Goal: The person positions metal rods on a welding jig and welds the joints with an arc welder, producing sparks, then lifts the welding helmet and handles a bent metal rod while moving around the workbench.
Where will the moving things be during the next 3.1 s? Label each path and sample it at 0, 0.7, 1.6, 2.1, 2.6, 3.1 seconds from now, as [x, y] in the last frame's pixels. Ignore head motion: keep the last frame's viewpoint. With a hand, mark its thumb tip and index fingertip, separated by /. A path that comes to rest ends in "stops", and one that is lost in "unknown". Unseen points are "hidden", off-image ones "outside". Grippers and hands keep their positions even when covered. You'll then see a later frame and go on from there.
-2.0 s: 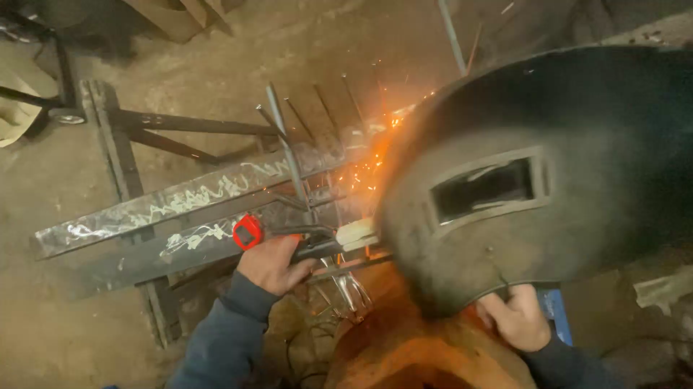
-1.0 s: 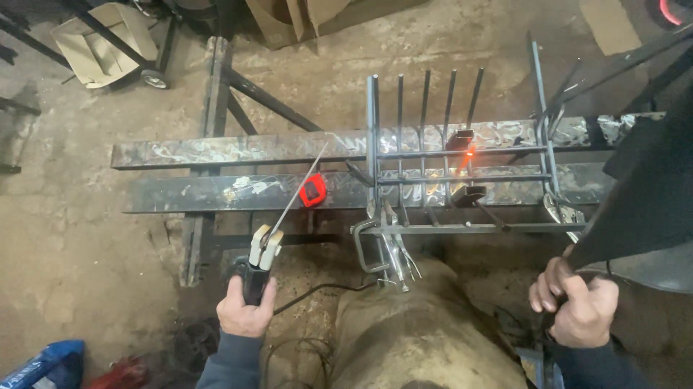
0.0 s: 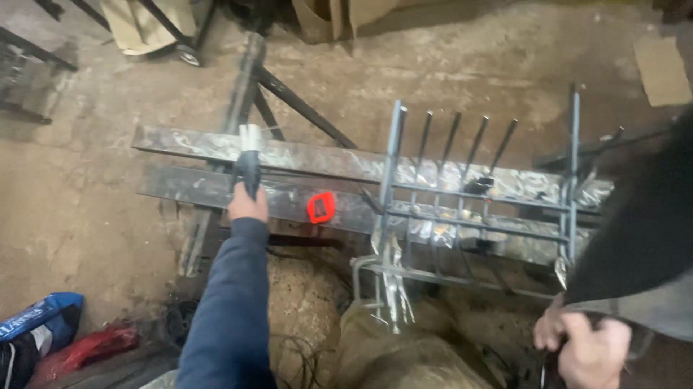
black handheld welding shield: [641, 238] [311, 151] [276, 163] stops
left hand: [262, 189]/[246, 184] [247, 192]/[257, 193] [287, 323]/[283, 326] [339, 345]/[330, 346] outside outside
right hand: [562, 304]/[558, 321] [315, 231]/[322, 231] [293, 343]/[291, 325] [420, 377]/[400, 361] outside outside

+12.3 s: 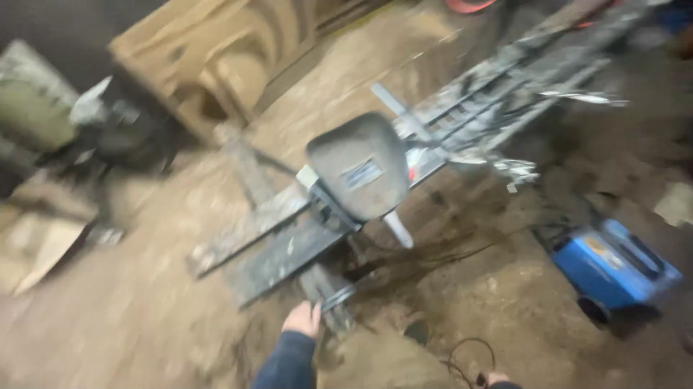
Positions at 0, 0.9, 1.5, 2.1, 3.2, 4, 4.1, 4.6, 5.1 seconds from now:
U-shaped bent metal rod: [338, 296] [332, 293] [512, 300] [580, 277] [590, 183] [547, 139] [541, 131] [528, 93] [515, 86]
U-shaped bent metal rod: [342, 292] [337, 291] [353, 314] stops
left hand: [321, 304]/[312, 311] [314, 305]/[303, 310] [529, 303]/[513, 300] [516, 262]/[501, 262] [526, 211]/[522, 211] [507, 170]/[495, 176] [509, 163]/[499, 166] [514, 151]/[512, 150] [509, 139]/[505, 140]
right hand: [476, 381]/[480, 376] [449, 360]/[456, 348] [545, 280]/[532, 284] [607, 233]/[591, 231] [582, 126]/[568, 132] [546, 126]/[536, 127] [550, 134]/[543, 135] [493, 56]/[488, 52] [453, 73]/[449, 71]

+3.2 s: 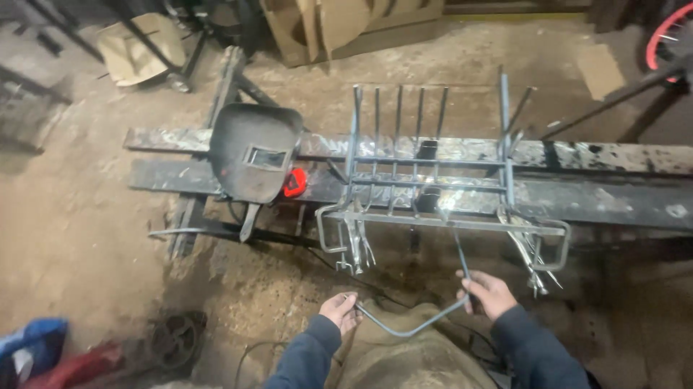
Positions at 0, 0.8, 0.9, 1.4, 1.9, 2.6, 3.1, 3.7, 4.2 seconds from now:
U-shaped bent metal rod: [418, 328] [449, 272] [449, 262] [468, 230] [475, 223] [486, 225] [472, 197] [455, 197] [464, 198]
left hand: [353, 294]/[356, 292] [390, 253]/[382, 249] [394, 249]/[389, 244] [411, 245]/[413, 244] [417, 231]/[418, 230] [454, 220]/[458, 216] [485, 204]/[490, 189] [479, 206]/[480, 193] [481, 211]/[480, 198]
right hand: [466, 281]/[458, 275] [463, 254]/[460, 247] [454, 264]/[454, 259] [467, 148]/[473, 141] [440, 133]/[444, 130] [437, 111]/[434, 112] [476, 73]/[480, 92] [469, 72]/[472, 95] [467, 74]/[470, 96]

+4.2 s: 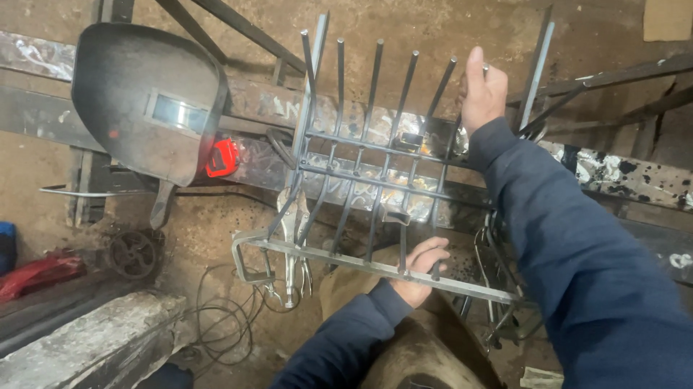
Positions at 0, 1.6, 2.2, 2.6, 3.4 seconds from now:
U-shaped bent metal rod: [440, 192] hidden [498, 143] stops
U-shaped bent metal rod: [84, 193] [84, 193] [84, 193] [157, 177] [261, 385]
left hand: [440, 266]/[444, 254] [369, 323]/[360, 313] [151, 211]/[164, 215] [150, 169]/[163, 163] [330, 333]/[336, 318]
right hand: [481, 51]/[477, 86] [442, 60]/[437, 51] unknown

